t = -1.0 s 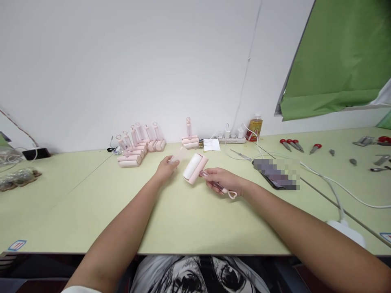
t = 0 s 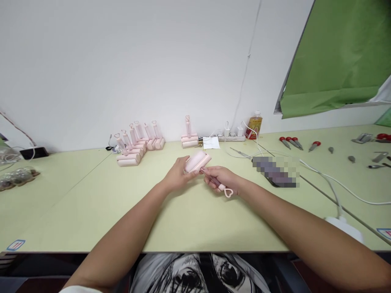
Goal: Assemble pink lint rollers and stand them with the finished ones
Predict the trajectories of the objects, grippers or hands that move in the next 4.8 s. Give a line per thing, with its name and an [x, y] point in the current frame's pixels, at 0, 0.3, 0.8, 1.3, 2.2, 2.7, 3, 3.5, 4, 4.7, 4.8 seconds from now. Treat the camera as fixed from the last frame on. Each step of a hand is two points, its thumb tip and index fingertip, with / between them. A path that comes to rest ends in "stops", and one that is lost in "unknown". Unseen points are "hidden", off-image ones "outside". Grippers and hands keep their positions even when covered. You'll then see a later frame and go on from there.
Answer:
pink lint roller: [199, 164] [204, 166] [186, 148] [189, 142] [193, 142] stops
translucent roller cover: [194, 160] [204, 164] [187, 152] [192, 146] stops
pink lint roller frame: [159, 142] [159, 142] [159, 142] [159, 142] [159, 142] [167, 149] [173, 155] [198, 182] [200, 180] [206, 171] [206, 170]
pink lint roller: [151, 142] [151, 142] [151, 142] [151, 142] hidden hidden [167, 152] [189, 174] [186, 170] [166, 166] [167, 169]
translucent roller cover: hidden hidden hidden hidden hidden hidden [175, 160] [199, 189] [200, 187] [205, 178] [206, 177]
clear handle tube: [156, 131] [156, 131] [156, 131] [156, 131] hidden hidden [169, 142] [198, 164] [200, 164] [206, 156] [208, 154]
pink heart-loop handle cap: hidden hidden hidden hidden hidden hidden hidden [197, 151] [200, 149] [207, 142] [208, 139]
translucent roller cover: hidden hidden hidden hidden hidden hidden hidden hidden [184, 177] [175, 177] [174, 176]
left hand: [199, 173]/[194, 158] [198, 178]/[202, 165] [181, 155]/[182, 148] [187, 148]/[185, 143] [159, 131]/[153, 130] unknown
right hand: [203, 170]/[202, 174] [204, 169]/[199, 173] [199, 176]/[196, 177] [198, 185]/[193, 185] [199, 185]/[196, 187] [199, 186]/[196, 187] [199, 180]/[197, 180] [199, 182]/[198, 177] [203, 181]/[202, 177] [209, 172]/[206, 170] [209, 171]/[206, 169]

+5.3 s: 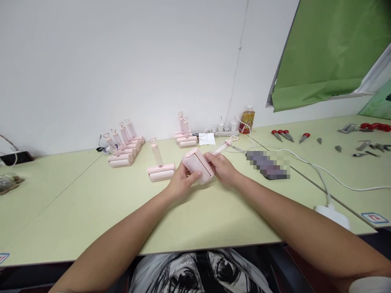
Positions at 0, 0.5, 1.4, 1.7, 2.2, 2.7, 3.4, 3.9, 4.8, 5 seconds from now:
pink lint roller frame: [205, 163] [231, 145] [210, 159] [198, 181] [195, 190] stops
translucent roller cover: [195, 167] [201, 159] [199, 156] stops
white adhesive roll: hidden [222, 147] [202, 162] [195, 172] [195, 178] [194, 178] [195, 168] stops
clear handle tube: [219, 151] [253, 136] [230, 144] [216, 195] [206, 208] [204, 208] [201, 210] stops
pink heart-loop handle cap: [231, 141] [269, 129] [242, 135] [233, 211] [218, 230] [215, 232] [208, 233] stops
left hand: [202, 170]/[197, 161] [200, 166]/[196, 154] [207, 155]/[202, 152] [201, 172]/[202, 169] [200, 182]/[199, 181] [200, 181]/[197, 182] [199, 172]/[197, 165] [197, 172]/[188, 152] stops
right hand: [205, 154]/[202, 161] [241, 130]/[238, 140] [219, 147]/[212, 149] [205, 163]/[201, 164] [202, 179]/[203, 173] [199, 178]/[203, 173] [202, 174]/[201, 168] [206, 160]/[205, 160] [207, 165]/[205, 163] [207, 168]/[204, 164]

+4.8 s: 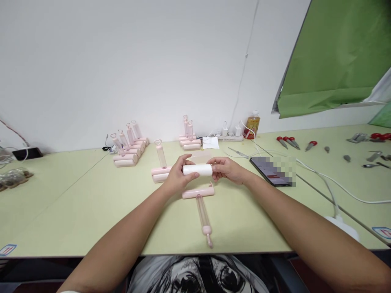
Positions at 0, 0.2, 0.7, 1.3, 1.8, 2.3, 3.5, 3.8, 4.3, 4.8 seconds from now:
white adhesive roll: [197, 170] [198, 171] [195, 166] [196, 169] [198, 165] [214, 152] [220, 152] stops
round pink end cap: hidden hidden hidden hidden hidden [191, 170] hidden hidden [201, 168] [201, 168]
left hand: [199, 173]/[191, 156] [199, 174]/[192, 157] [195, 169]/[184, 160] [196, 167]/[183, 161] [194, 163]/[182, 163] [196, 167]/[187, 167] [206, 179]/[208, 181] [207, 174]/[207, 175] [200, 165]/[206, 155] [210, 189]/[202, 190]
right hand: [210, 169]/[208, 166] [210, 171]/[207, 167] [212, 175]/[208, 170] [206, 167]/[203, 166] [205, 166]/[204, 163] [220, 149]/[222, 148] [221, 162]/[221, 156] [223, 162]/[221, 155] [221, 162]/[220, 155] [224, 158]/[225, 151]

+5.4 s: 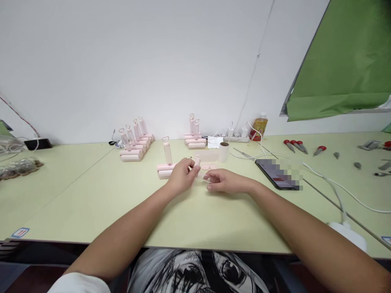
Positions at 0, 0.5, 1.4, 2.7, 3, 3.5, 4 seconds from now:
pink lint roller frame: [197, 167] [204, 173] [201, 174] [210, 162] stops
clear handle tube: [206, 178] [209, 177] [214, 174] hidden [205, 176] [215, 161] [216, 158]
left hand: [198, 166]/[195, 171] [207, 171]/[209, 173] [208, 176]/[208, 172] [205, 160]/[204, 160] [203, 162]/[203, 164] [201, 166]/[198, 168] [197, 166]/[198, 168]
right hand: [208, 186]/[210, 184] [208, 184]/[208, 185] [212, 178]/[216, 181] unknown

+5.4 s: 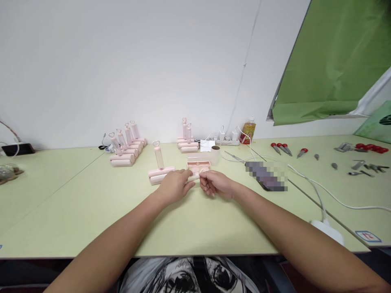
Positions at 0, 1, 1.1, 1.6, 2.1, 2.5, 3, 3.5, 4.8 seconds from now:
pink lint roller: [161, 172] [161, 172] [161, 172] [161, 172] [161, 172] [161, 172] [161, 172] hidden [152, 155]
clear handle tube: [195, 177] [195, 183] [194, 184] [190, 191] [198, 163] [224, 154] [215, 161] [215, 160] hidden
pink heart-loop handle cap: hidden [203, 178] [208, 168] [220, 164] hidden hidden hidden hidden [220, 166]
translucent roller cover: [159, 179] [159, 179] [159, 179] [159, 179] [159, 179] [159, 179] [159, 179] hidden [187, 143]
left hand: [192, 182]/[191, 178] [203, 186]/[197, 189] [202, 183]/[197, 187] [203, 186]/[198, 187] [192, 167]/[186, 169] [182, 163]/[180, 167] [168, 156]/[168, 161] unknown
right hand: [199, 174]/[206, 184] [203, 171]/[208, 186] [207, 163]/[213, 178] [219, 167]/[224, 172] [206, 170]/[204, 161] [217, 156]/[222, 160] [212, 163]/[216, 165] [216, 163]/[216, 158] [184, 146]/[187, 135]

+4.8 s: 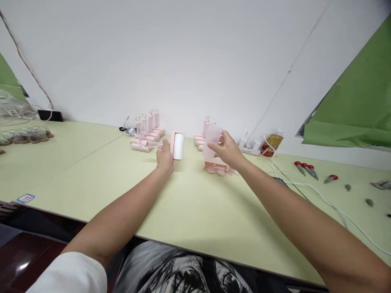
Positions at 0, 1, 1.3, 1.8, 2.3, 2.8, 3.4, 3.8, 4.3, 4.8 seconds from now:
pink lint roller: [172, 146] [211, 158] [217, 183] [214, 191] [216, 180] [215, 179] [217, 192] [213, 192] [208, 189] [207, 192]
translucent roller cover: [212, 142] [188, 158] stops
white adhesive roll: [179, 146] [217, 160] [219, 178] [214, 183] [219, 178] [219, 177] [216, 183] [212, 182] [209, 179] [211, 175]
left hand: [165, 136]/[169, 145] [211, 162]/[208, 159] [205, 160]/[203, 162] [210, 178]/[204, 174] [211, 181]/[206, 186] [211, 179]/[205, 187] [211, 178]/[208, 172] [209, 179]/[199, 175] [207, 174]/[197, 172] [205, 177]/[199, 172]
right hand: [208, 144]/[212, 133] [215, 155]/[208, 159] [217, 171]/[213, 178] [207, 180]/[208, 185] [215, 172]/[213, 174] [213, 173]/[214, 174] [211, 183]/[206, 180] [209, 183]/[207, 183] [206, 178]/[205, 178] [209, 175]/[208, 174]

